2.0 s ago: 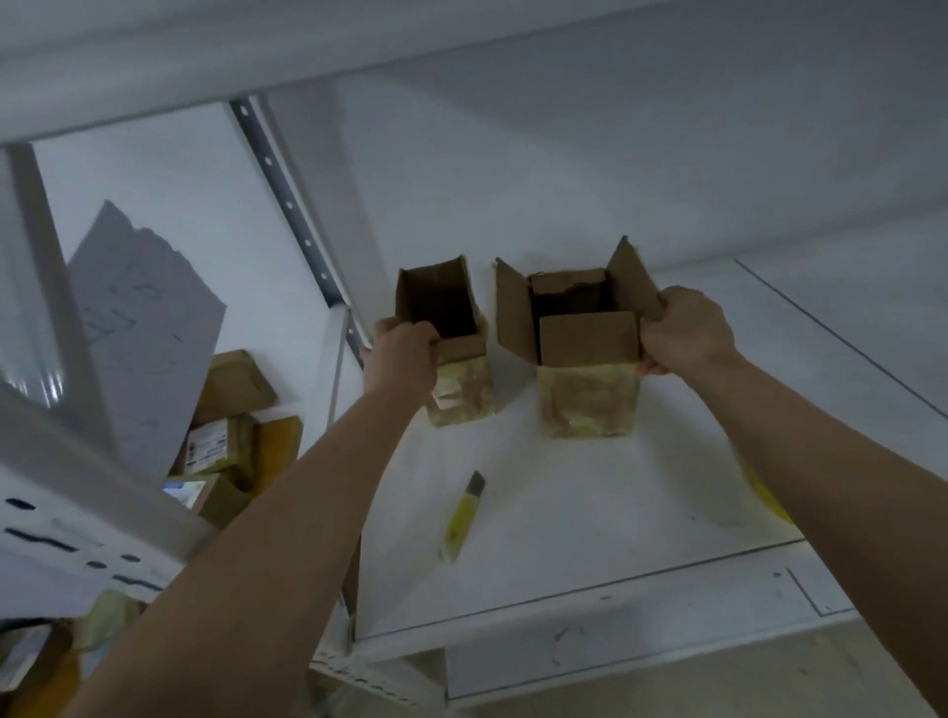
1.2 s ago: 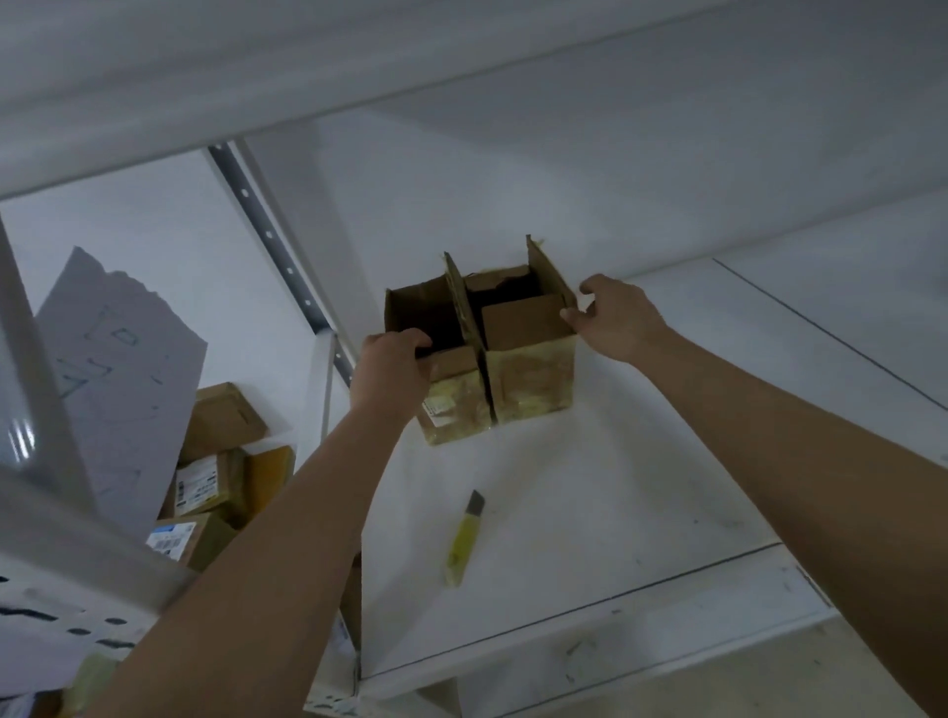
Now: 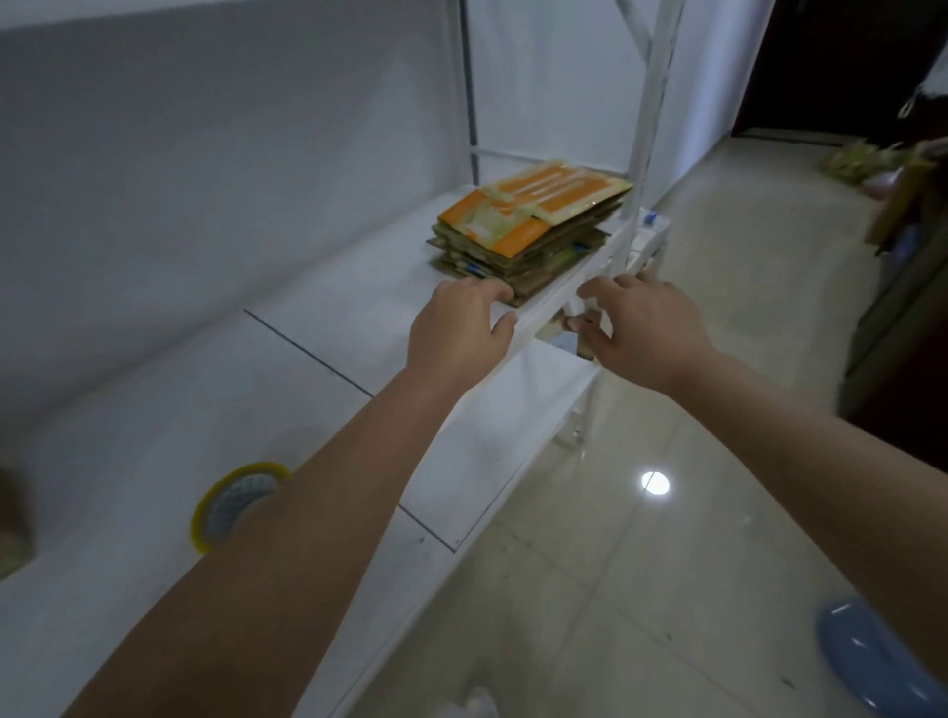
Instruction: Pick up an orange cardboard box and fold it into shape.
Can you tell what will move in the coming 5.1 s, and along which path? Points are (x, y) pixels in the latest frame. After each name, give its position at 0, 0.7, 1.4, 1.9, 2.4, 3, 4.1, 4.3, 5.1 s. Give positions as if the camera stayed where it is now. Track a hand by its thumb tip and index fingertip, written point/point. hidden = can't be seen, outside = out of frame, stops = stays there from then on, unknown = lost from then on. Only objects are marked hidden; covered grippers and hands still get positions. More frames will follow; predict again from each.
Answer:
orange printed cardboard box: (533, 203) (533, 203) (537, 195) (544, 164) (477, 288) (232, 446) outside outside outside
left hand: (511, 309)/(508, 288) (504, 204)/(480, 201) (530, 224)/(480, 211) (512, 191)/(455, 165) (429, 289)/(395, 290) (62, 539)/(59, 427) outside outside outside
right hand: (577, 316)/(584, 284) (572, 188)/(577, 178) (568, 157)/(610, 150) (592, 128)/(639, 145) (520, 268)/(560, 261) (319, 313)/(314, 345) (29, 495)/(90, 511) (3, 498)/(54, 502) (3, 524)/outside

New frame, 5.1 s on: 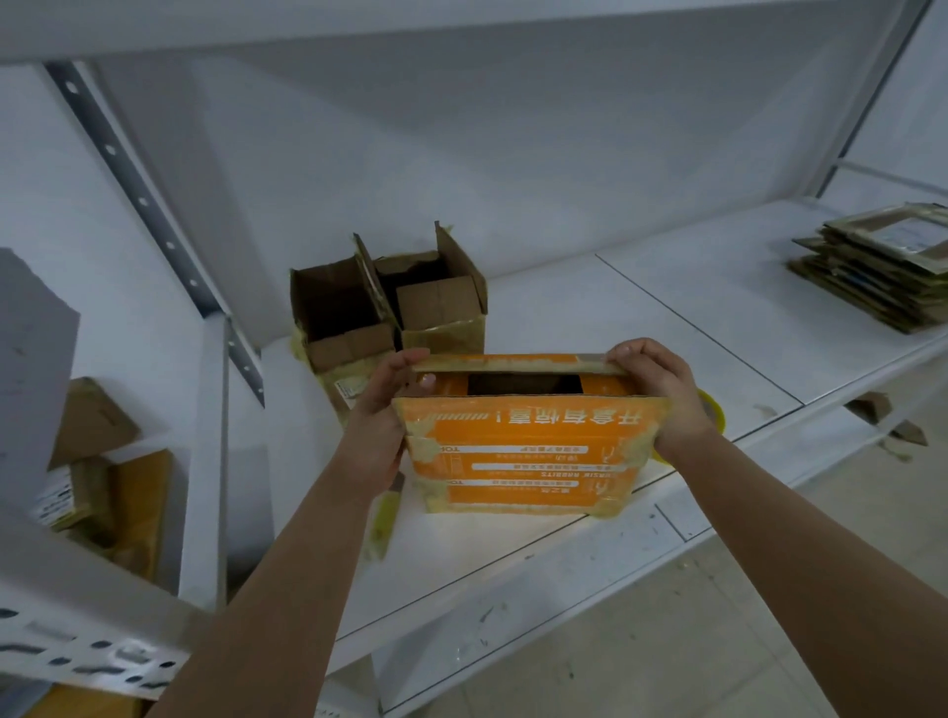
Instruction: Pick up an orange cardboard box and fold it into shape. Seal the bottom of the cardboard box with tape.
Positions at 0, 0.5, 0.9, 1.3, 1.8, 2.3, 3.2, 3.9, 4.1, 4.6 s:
roll of yellowish packing tape: (699, 420) (699, 420) (699, 420) (671, 419) (706, 400) (560, 347) (574, 321) (572, 348) stops
left hand: (431, 382)/(434, 358) (463, 375)/(443, 359) (540, 376)/(517, 328) (541, 378)/(517, 334) (543, 377)/(515, 328) (536, 352)/(517, 301) (460, 309)/(467, 294) (476, 322)/(435, 277) (463, 309)/(459, 269) (448, 362)/(442, 315)
right hand: (613, 348)/(616, 363) (622, 333)/(599, 365) (594, 377)/(602, 365) (662, 444)/(666, 408) (700, 388)/(707, 397) (540, 349)/(559, 357) (593, 279)/(573, 303) (600, 315)/(580, 339) (603, 316)/(583, 340) (598, 320)/(574, 343)

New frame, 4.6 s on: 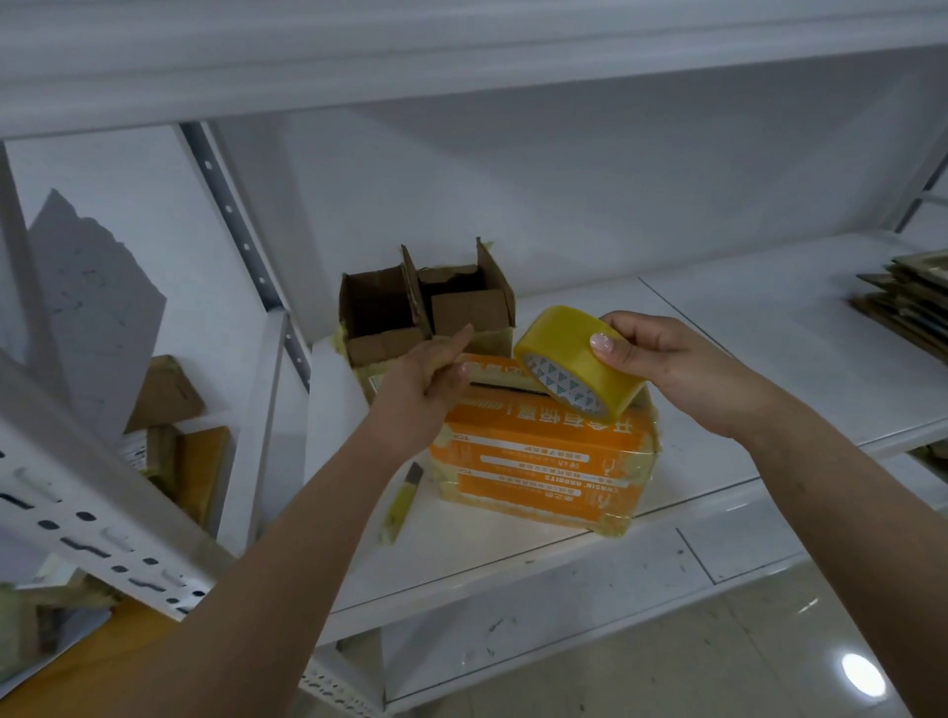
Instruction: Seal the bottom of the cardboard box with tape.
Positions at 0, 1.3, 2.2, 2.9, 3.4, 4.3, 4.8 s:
roll of yellowish packing tape: (579, 363) (572, 370) (562, 366) (546, 346) (596, 367) (561, 374) (560, 375)
left hand: (463, 364)/(464, 322) (531, 321)/(510, 358) (471, 288)/(477, 317) (463, 309)/(446, 336) (442, 335)/(433, 360) (432, 380)/(454, 410) (434, 418)/(462, 423)
right hand: (596, 335)/(577, 356) (585, 357)/(565, 363) (555, 346)/(559, 368) (557, 319)/(548, 334) (567, 310)/(571, 329) (506, 304)/(532, 341) (500, 307)/(532, 341)

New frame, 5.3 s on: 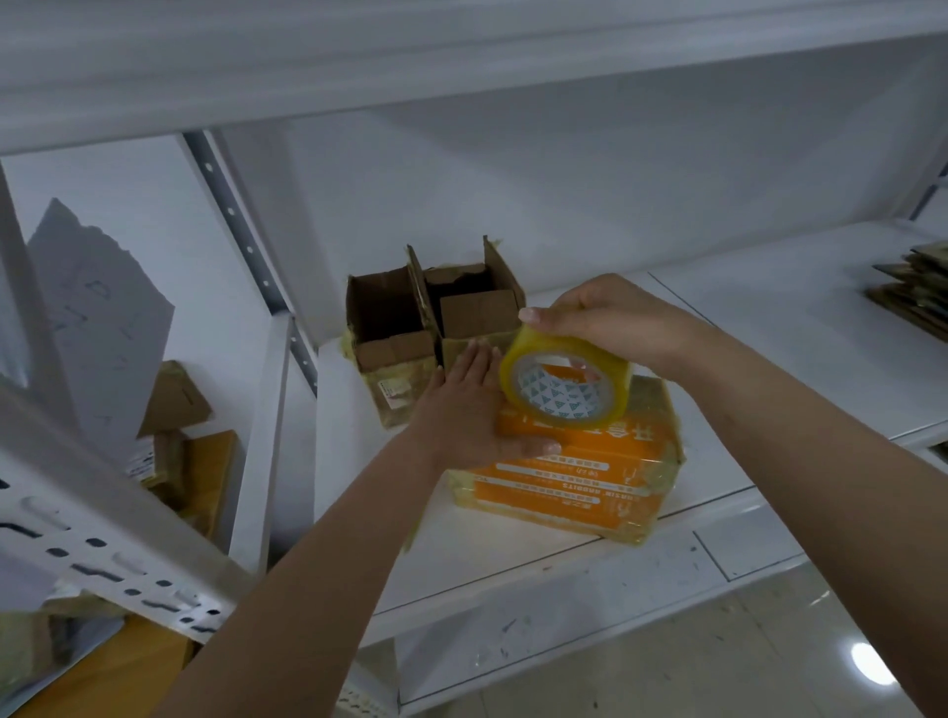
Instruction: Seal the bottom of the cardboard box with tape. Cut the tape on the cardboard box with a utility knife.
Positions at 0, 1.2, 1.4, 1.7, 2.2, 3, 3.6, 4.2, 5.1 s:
orange printed cardboard box: (560, 452) (568, 452) (572, 455) (569, 450) (565, 450) (555, 445) (560, 432) (560, 432) (547, 425)
roll of yellowish packing tape: (564, 378) (731, 401) (733, 399) (733, 394) (782, 487) (727, 493) (710, 493) (709, 497) (760, 541)
yellow utility knife: (417, 512) (417, 512) (417, 512) hidden hidden hidden hidden hidden (675, 368)
left hand: (553, 448)/(504, 346) (480, 457)/(430, 324) (605, 448)/(559, 322) (603, 458)/(575, 358) (604, 460)/(566, 354) (684, 467)/(684, 389) (446, 451)/(417, 422) (473, 384)/(478, 393) (674, 362)/(674, 401)
right hand: (513, 313)/(541, 347) (652, 329)/(695, 362) (652, 328)/(697, 364) (702, 327)/(711, 361) (701, 424)/(754, 452) (675, 431)/(691, 457) (659, 433)/(662, 441) (653, 434)/(656, 443) (699, 471)/(693, 468)

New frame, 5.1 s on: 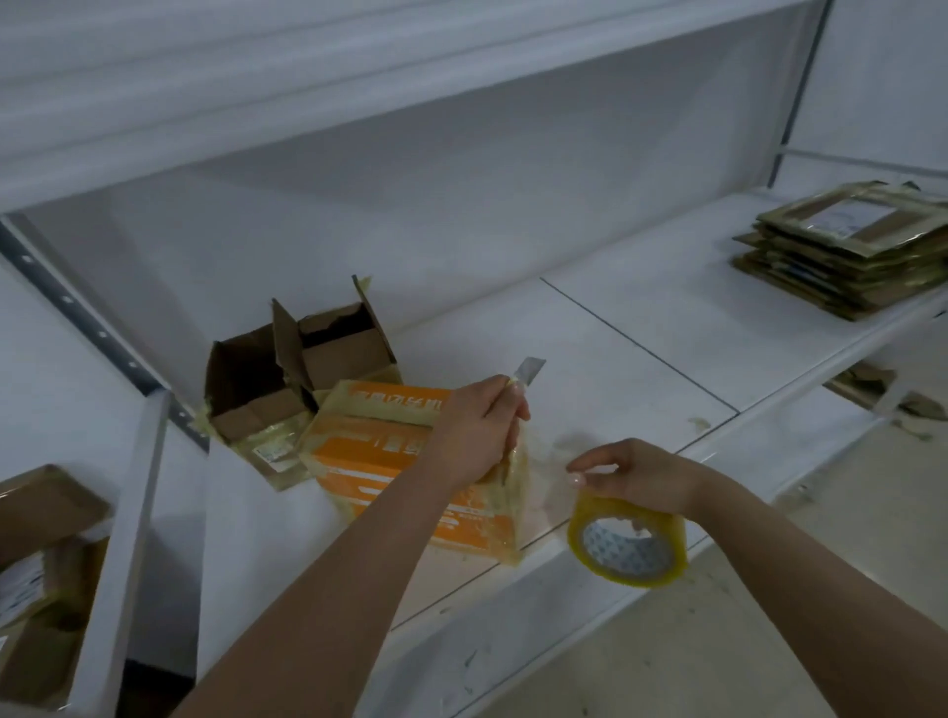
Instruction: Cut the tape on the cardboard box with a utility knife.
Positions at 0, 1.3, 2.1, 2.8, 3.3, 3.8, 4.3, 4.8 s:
orange printed cardboard box: (418, 463) (426, 459) (391, 489) (381, 494) (381, 494) (383, 489) (367, 499) (374, 489)
roll of yellowish packing tape: (628, 539) (697, 545) (571, 509) (496, 501) (551, 518) (516, 557) (516, 557) (552, 575)
yellow utility knife: (514, 386) (532, 386) (376, 523) (274, 466) (176, 552) (273, 576) (255, 478) (397, 455)
left hand: (515, 379)/(521, 418) (523, 413)/(511, 378) (422, 539)/(433, 460) (366, 428)/(351, 464) (268, 510)/(253, 555) (317, 530)/(341, 582) (310, 432)/(344, 489) (426, 425)/(430, 476)
right hand: (564, 480)/(565, 476) (629, 472)/(626, 489) (501, 436)/(489, 451) (442, 444)/(440, 412) (474, 464)/(489, 457) (457, 516)/(470, 517) (454, 501)/(464, 512) (477, 523)/(481, 524)

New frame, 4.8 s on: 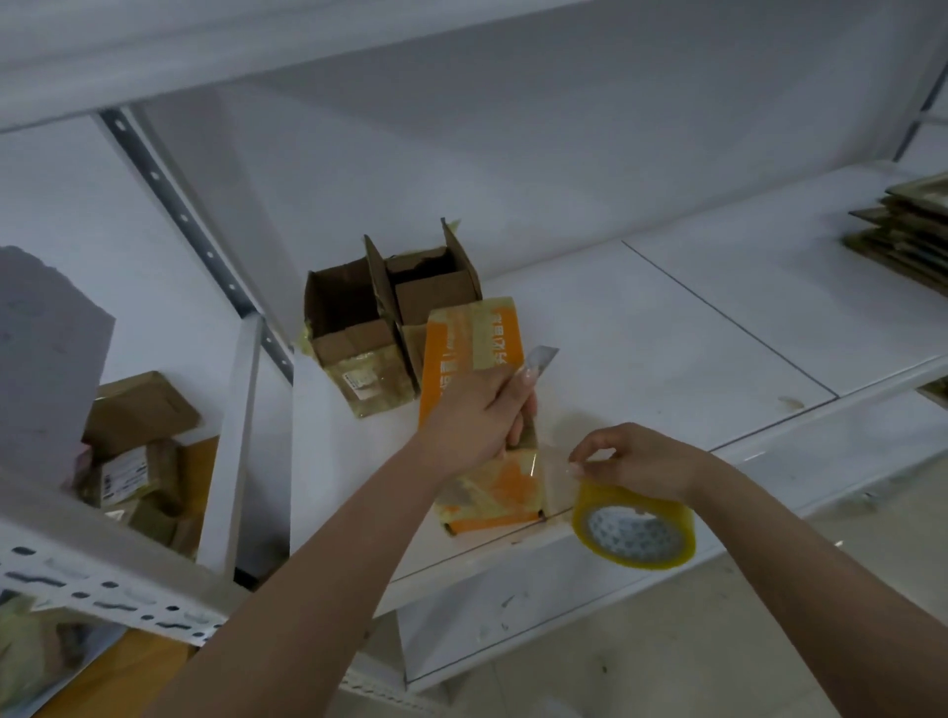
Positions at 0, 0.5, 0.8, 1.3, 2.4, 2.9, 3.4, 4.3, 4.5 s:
orange printed cardboard box: (478, 415) (487, 419) (489, 420) (482, 413) (511, 442) (501, 425) (474, 442) stops
roll of yellowish packing tape: (634, 523) (673, 508) (670, 521) (680, 544) (681, 407) (666, 404) (643, 423) (665, 458) (655, 449)
yellow utility knife: (526, 376) (558, 442) (559, 441) (527, 382) (588, 355) (498, 435) (495, 333) (337, 460) (331, 458)
left hand: (532, 361)/(530, 410) (571, 425)/(544, 454) (567, 429)/(538, 457) (533, 421)/(514, 376) (642, 392)/(566, 354) (490, 466)/(543, 397) (546, 300)/(552, 348) (373, 437)/(376, 487) (363, 436)/(368, 488)
right hand: (562, 465)/(563, 467) (601, 440)/(591, 451) (600, 440)/(591, 458) (614, 478)/(617, 494) (670, 323)/(654, 338) (638, 319)/(627, 329) (585, 334)/(570, 343) (579, 406)/(593, 410) (573, 397)/(588, 402)

